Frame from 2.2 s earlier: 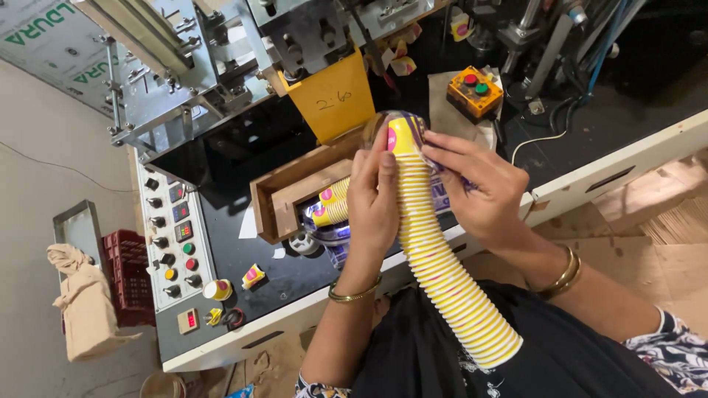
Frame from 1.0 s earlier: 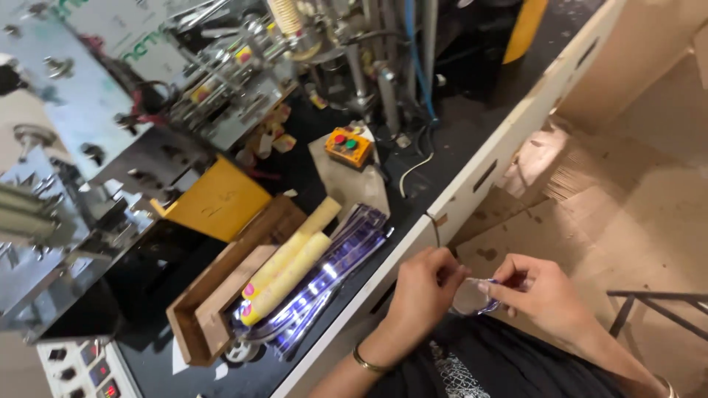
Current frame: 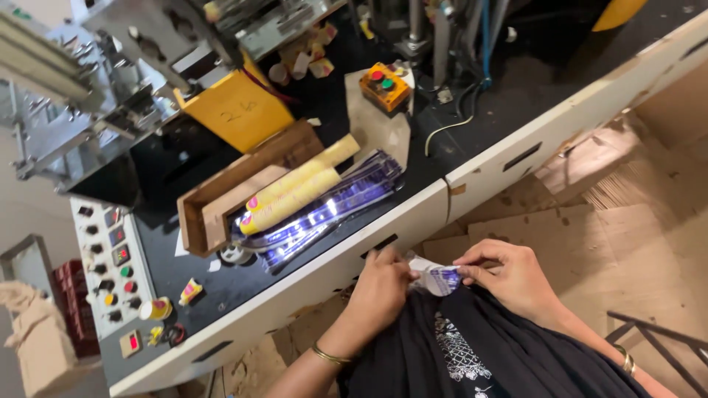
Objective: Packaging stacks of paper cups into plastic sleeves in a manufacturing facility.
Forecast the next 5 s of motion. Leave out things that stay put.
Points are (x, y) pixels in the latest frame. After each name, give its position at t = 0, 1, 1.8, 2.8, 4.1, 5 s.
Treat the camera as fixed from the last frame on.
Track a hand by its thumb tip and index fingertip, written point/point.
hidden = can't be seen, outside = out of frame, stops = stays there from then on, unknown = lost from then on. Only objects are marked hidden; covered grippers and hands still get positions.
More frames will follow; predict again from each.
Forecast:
stack of yellow paper cups: (436, 280) (343, 268) (312, 272) outside hidden hidden
clear plastic sleeve with purple print: (436, 276) (342, 264) (312, 270) outside hidden hidden
stack of yellow paper cups: (291, 201) (291, 201) (291, 201) (291, 201) (264, 196) (221, 198)
stack of yellow paper cups: (303, 174) (303, 174) (303, 174) (303, 174) (303, 174) (294, 206)
left hand: (406, 272)/(408, 273) (339, 271)/(335, 263) (315, 270)/(318, 266) outside (225, 227)/(212, 204) (312, 220)/(304, 194)
right hand: (465, 270)/(459, 265) (358, 278)/(358, 265) (316, 282)/(321, 271) (324, 332)/(315, 313) (317, 187)/(322, 168) (341, 196)/(335, 163)

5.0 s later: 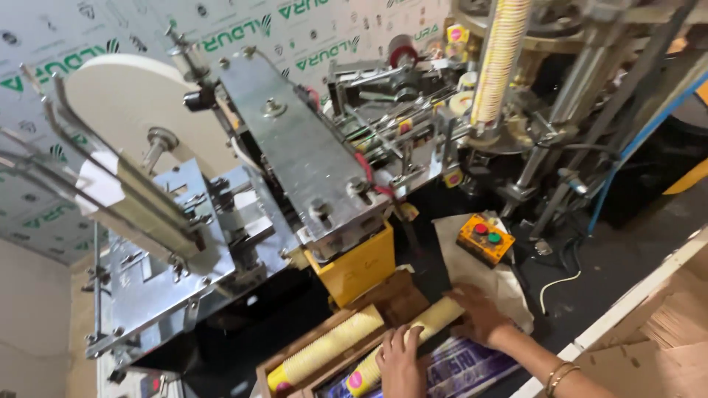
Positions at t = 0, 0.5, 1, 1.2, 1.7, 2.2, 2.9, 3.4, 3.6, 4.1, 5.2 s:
stack of yellow paper cups: (326, 349) (326, 349) (326, 349) (326, 349) (367, 322) (367, 318) (362, 337) stops
stack of yellow paper cups: (405, 342) (407, 346) (407, 351) (412, 345) (422, 338) (422, 338) (429, 333) (440, 337) (442, 337) (415, 349) (415, 349)
short stack of yellow paper cups: hidden (451, 315) (437, 291) (428, 298) (431, 286) (430, 285) (470, 312) hidden hidden hidden hidden
left hand: (427, 360)/(419, 328) (435, 339)/(427, 312) (436, 352)/(423, 333) (431, 359)/(421, 345) (413, 319)/(404, 307) (422, 307)/(407, 285) (396, 362)/(386, 344) (405, 381)/(392, 344) (431, 357)/(425, 343) (447, 329)/(440, 309) outside/(303, 378)
right hand: (455, 331)/(447, 291) (452, 335)/(440, 311) (442, 305)/(436, 279) (424, 318)/(412, 289) (428, 310)/(420, 282) (429, 301)/(424, 277) (475, 325)/(466, 299) (474, 331)/(470, 299) (503, 313)/(501, 306) (495, 316)/(493, 302) outside

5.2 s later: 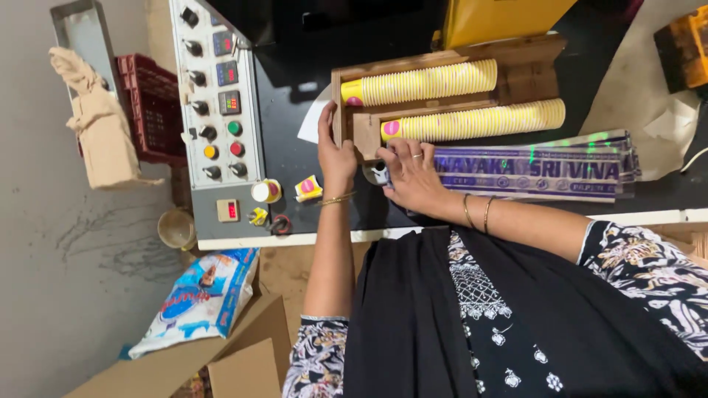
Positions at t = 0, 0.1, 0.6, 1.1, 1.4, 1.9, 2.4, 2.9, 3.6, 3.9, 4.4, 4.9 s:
clear plastic sleeve with purple print: (520, 168) (520, 168) (520, 168) (561, 156) (633, 174) outside outside (589, 231) (638, 284) outside outside outside
left hand: (344, 145)/(330, 103) (343, 148)/(332, 105) (442, 185)/(453, 167) (446, 174)/(445, 171) (459, 163)/(461, 166) (428, 154)/(428, 144) (432, 126)/(432, 127) (449, 122)/(443, 115) (532, 195)/(537, 175) (565, 192)/(580, 172) (562, 192)/(566, 185) (530, 138)/(512, 148)
right hand: (386, 186)/(380, 151) (382, 182)/(374, 151) (503, 185)/(513, 163) (533, 186)/(546, 184) (514, 187)/(536, 160) (631, 140)/(636, 124) outside (572, 220)/(572, 218) (537, 189)/(547, 174) (581, 185)/(589, 178) (586, 193)/(599, 187) (570, 208)/(570, 209)

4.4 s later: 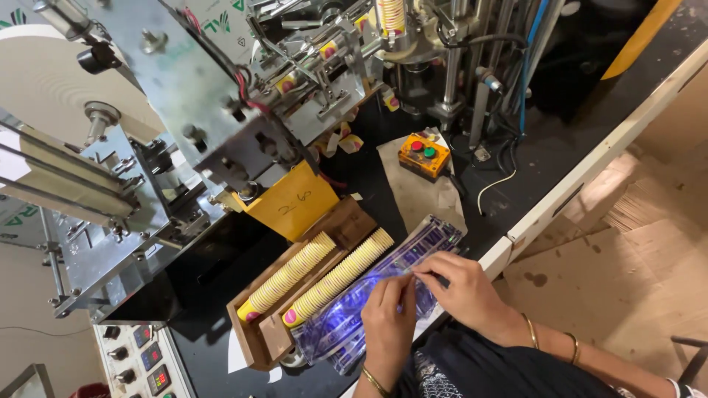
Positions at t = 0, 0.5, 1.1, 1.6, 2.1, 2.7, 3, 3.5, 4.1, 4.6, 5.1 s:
stack of yellow paper cups: (287, 277) (287, 277) (287, 277) (293, 274) (299, 280) (336, 348) (353, 350) (353, 353) (374, 328) (354, 312) (331, 311)
clear plastic sleeve with purple print: (365, 304) (386, 290) (397, 279) (372, 301) (371, 303) (372, 279) (376, 249) (338, 238) (377, 281) (371, 306) (363, 289)
left hand: (411, 282)/(407, 277) (369, 264)/(366, 275) (315, 297)/(311, 290) (258, 317)/(251, 300) (268, 305)/(254, 282) (295, 260)/(292, 231) (327, 247)/(332, 219) (331, 258)/(319, 232) (369, 393)/(365, 394) (385, 364)/(372, 368) (353, 280)/(341, 279)
right hand: (419, 275)/(420, 267) (421, 289)/(419, 290) (430, 217)/(426, 216) (342, 258)/(343, 258) (388, 267)/(382, 276) (373, 219)/(382, 214) (344, 214)/(356, 209) (342, 239)/(351, 236) (441, 369)/(450, 370) (441, 342)/(446, 335) (377, 284)/(391, 282)

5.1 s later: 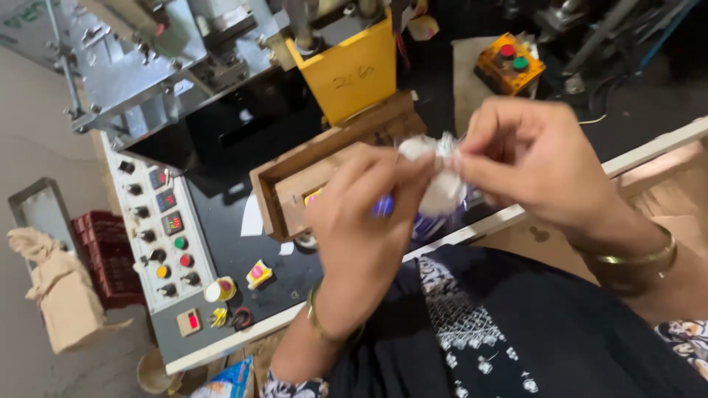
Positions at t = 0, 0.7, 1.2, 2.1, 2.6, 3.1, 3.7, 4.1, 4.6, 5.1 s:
stack of yellow paper cups: (431, 182) (438, 192) (422, 192) (420, 200) (423, 199) (419, 202) (421, 192) (401, 183) (418, 183) (413, 192)
clear plastic sleeve with purple print: (434, 175) (442, 181) (415, 190) (411, 197) (415, 194) (409, 200) (422, 193) (401, 184) (419, 181) (412, 190)
left hand: (429, 160)/(417, 154) (408, 163)/(413, 147) (379, 203)/(393, 181) (414, 215)/(420, 195) (409, 199)/(406, 173) (374, 203)/(386, 175) (405, 206)/(402, 196) (376, 176)/(395, 189) (416, 207)/(424, 193) (403, 191)/(399, 176)
right hand: (455, 172)/(470, 174) (458, 129)/(473, 123) (449, 152)/(434, 152) (424, 205)/(428, 198) (432, 203)/(432, 187) (432, 190)/(420, 161) (444, 181)/(449, 181) (454, 197)/(433, 188) (435, 175)/(441, 154) (424, 203)/(428, 192)

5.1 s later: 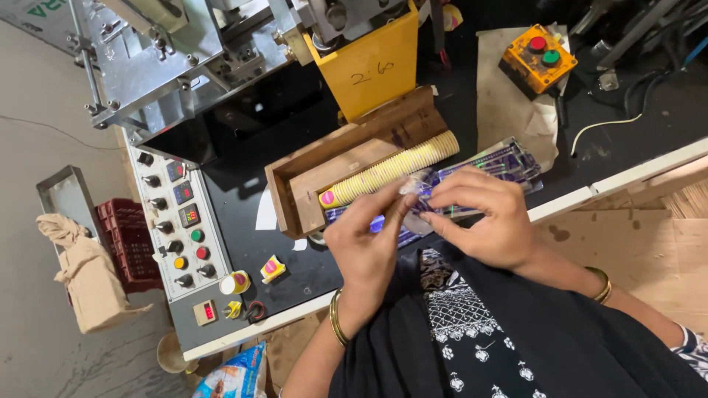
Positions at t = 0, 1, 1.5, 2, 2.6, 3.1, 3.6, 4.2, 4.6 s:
stack of yellow paper cups: (416, 207) (415, 201) (386, 187) (299, 208) (238, 371) outside hidden hidden hidden
stack of yellow paper cups: (389, 170) (389, 170) (389, 170) (389, 170) (389, 170) (389, 170) (389, 170) (374, 184) (380, 164)
clear plastic sleeve with purple print: (416, 201) (415, 199) (386, 187) (299, 208) (238, 371) outside hidden hidden hidden
clear plastic sleeve with purple print: (437, 190) (437, 190) (437, 190) (439, 198) (424, 217) (410, 198) (423, 200) stops
left hand: (407, 201)/(404, 186) (391, 198)/(387, 193) (391, 188)/(363, 159) (213, 213)/(183, 198) (198, 364)/(166, 377) outside (315, 266)/(305, 256) (325, 221)/(323, 196) (334, 195)/(328, 176)
right hand: (428, 215)/(433, 204) (434, 209)/(440, 204) (467, 165)/(453, 160) (436, 183)/(426, 165) (422, 201)/(415, 193) (416, 205)/(392, 161) (502, 117)/(495, 100) (437, 155)/(441, 153) (425, 148)/(432, 124)

